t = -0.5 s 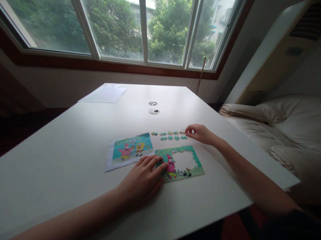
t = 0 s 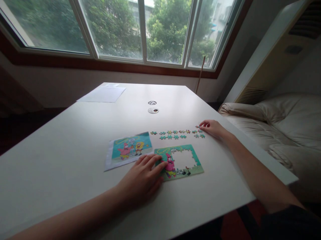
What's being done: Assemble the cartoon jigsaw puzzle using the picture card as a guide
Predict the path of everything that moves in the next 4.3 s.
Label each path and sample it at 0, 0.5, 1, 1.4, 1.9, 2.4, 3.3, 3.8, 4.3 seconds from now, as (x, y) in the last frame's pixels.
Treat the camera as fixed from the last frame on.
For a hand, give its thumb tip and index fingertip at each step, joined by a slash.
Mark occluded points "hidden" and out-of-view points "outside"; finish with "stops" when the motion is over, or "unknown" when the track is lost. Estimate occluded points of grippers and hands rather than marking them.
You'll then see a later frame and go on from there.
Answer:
pink and teal jigsaw piece: (198, 127) (197, 127) (197, 123) (180, 155) (175, 157) (176, 160) stops
right hand: (200, 128)/(200, 127) (199, 128)/(198, 127) (198, 125)/(200, 125) (180, 154)/(177, 152) (175, 160)/(173, 158) (177, 159)/(176, 158) (186, 138)/(185, 140) (203, 129)/(202, 129) (201, 132)/(201, 131)

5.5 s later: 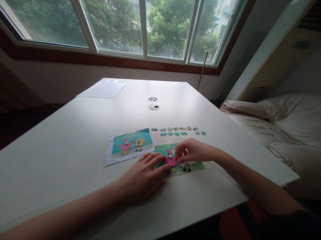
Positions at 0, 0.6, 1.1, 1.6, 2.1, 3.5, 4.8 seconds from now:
teal and white jigsaw piece: (197, 133) (197, 133) (197, 133) (197, 133) (196, 135) (180, 145) (176, 148)
right hand: (179, 163)/(178, 162) (181, 154)/(180, 153) (205, 124)/(204, 125) (200, 134)/(199, 132) (198, 133)/(195, 134) (182, 146)/(182, 144) (179, 147)/(177, 149)

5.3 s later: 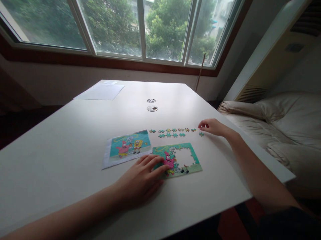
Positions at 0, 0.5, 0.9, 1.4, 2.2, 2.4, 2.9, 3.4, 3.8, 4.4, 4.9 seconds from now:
teal patterned jigsaw piece: (193, 130) (193, 130) (193, 130) (192, 132) (183, 157) (179, 163) (176, 163) (177, 164) hidden hidden hidden
left hand: (159, 179)/(171, 169) (159, 179)/(171, 169) (159, 179)/(170, 169) (159, 179)/(171, 169) (159, 179)/(170, 168) (159, 179)/(170, 169) (159, 179)/(171, 169) (160, 179)/(171, 169) (162, 180)/(172, 169) (175, 183)/(184, 174) (177, 184)/(185, 175)
right hand: (201, 128)/(199, 129) (196, 129)/(197, 129) (196, 129)/(192, 128) (194, 134)/(192, 130) (185, 159)/(183, 156) (181, 168)/(180, 165) (178, 166)/(179, 162) (179, 167)/(181, 156) (189, 139)/(193, 138) (197, 131)/(199, 132) (203, 132)/(203, 131)

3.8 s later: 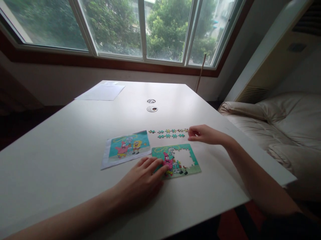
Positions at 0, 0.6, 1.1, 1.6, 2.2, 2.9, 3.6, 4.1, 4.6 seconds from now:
teal green jigsaw piece: (201, 135) (201, 135) (201, 135) (196, 135) (190, 136) stops
turquoise jigsaw piece: (160, 132) (160, 132) (160, 132) (160, 132) (160, 132) (160, 132) (160, 132) (175, 145) (173, 151)
left hand: (160, 181)/(171, 170) (174, 184)/(183, 175) (176, 185)/(184, 176) (175, 185)/(184, 176) (175, 186)/(184, 176) (175, 187)/(184, 176) stops
right hand: (188, 140)/(192, 139) (196, 131)/(199, 133) (203, 133)/(202, 132) (197, 136)/(196, 134) (192, 138)/(191, 135) (169, 132)/(168, 131) (163, 135)/(159, 132) (177, 146)/(176, 146) (176, 152)/(175, 148)

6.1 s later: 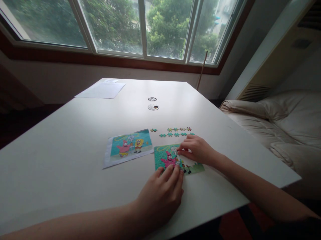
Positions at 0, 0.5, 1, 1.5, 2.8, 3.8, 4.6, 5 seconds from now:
green and yellow jigsaw piece: (154, 130) (154, 130) (154, 130) (153, 130) (189, 160) stops
left hand: (182, 188)/(184, 173) (182, 187)/(185, 174) (182, 187)/(184, 174) (182, 187)/(184, 174) (184, 195)/(190, 183) (183, 194)/(190, 183) (183, 189)/(178, 164) (182, 189)/(176, 164)
right hand: (178, 153)/(181, 152) (179, 151)/(180, 153) (168, 133)/(167, 133) (153, 133)/(152, 130) (191, 163)/(190, 160) (197, 142)/(197, 142) (196, 135)/(194, 136) (178, 130)/(177, 128)

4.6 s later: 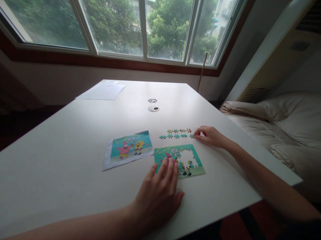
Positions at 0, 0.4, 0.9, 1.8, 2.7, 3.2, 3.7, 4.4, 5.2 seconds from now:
teal and yellow jigsaw piece: (176, 131) (176, 131) (176, 130) (180, 157) hidden hidden hidden hidden hidden
left hand: (183, 191)/(178, 166) (183, 191)/(177, 166) (182, 191)/(177, 166) (182, 189)/(177, 166) (183, 191)/(185, 174) (183, 200)/(190, 188) stops
right hand: (196, 137)/(194, 138) (179, 132)/(177, 130) (178, 133)/(177, 130) (181, 159)/(181, 158) (197, 132)/(196, 133) (198, 131)/(191, 130) (197, 131)/(190, 131) (185, 131)/(183, 130) (186, 130)/(184, 130)

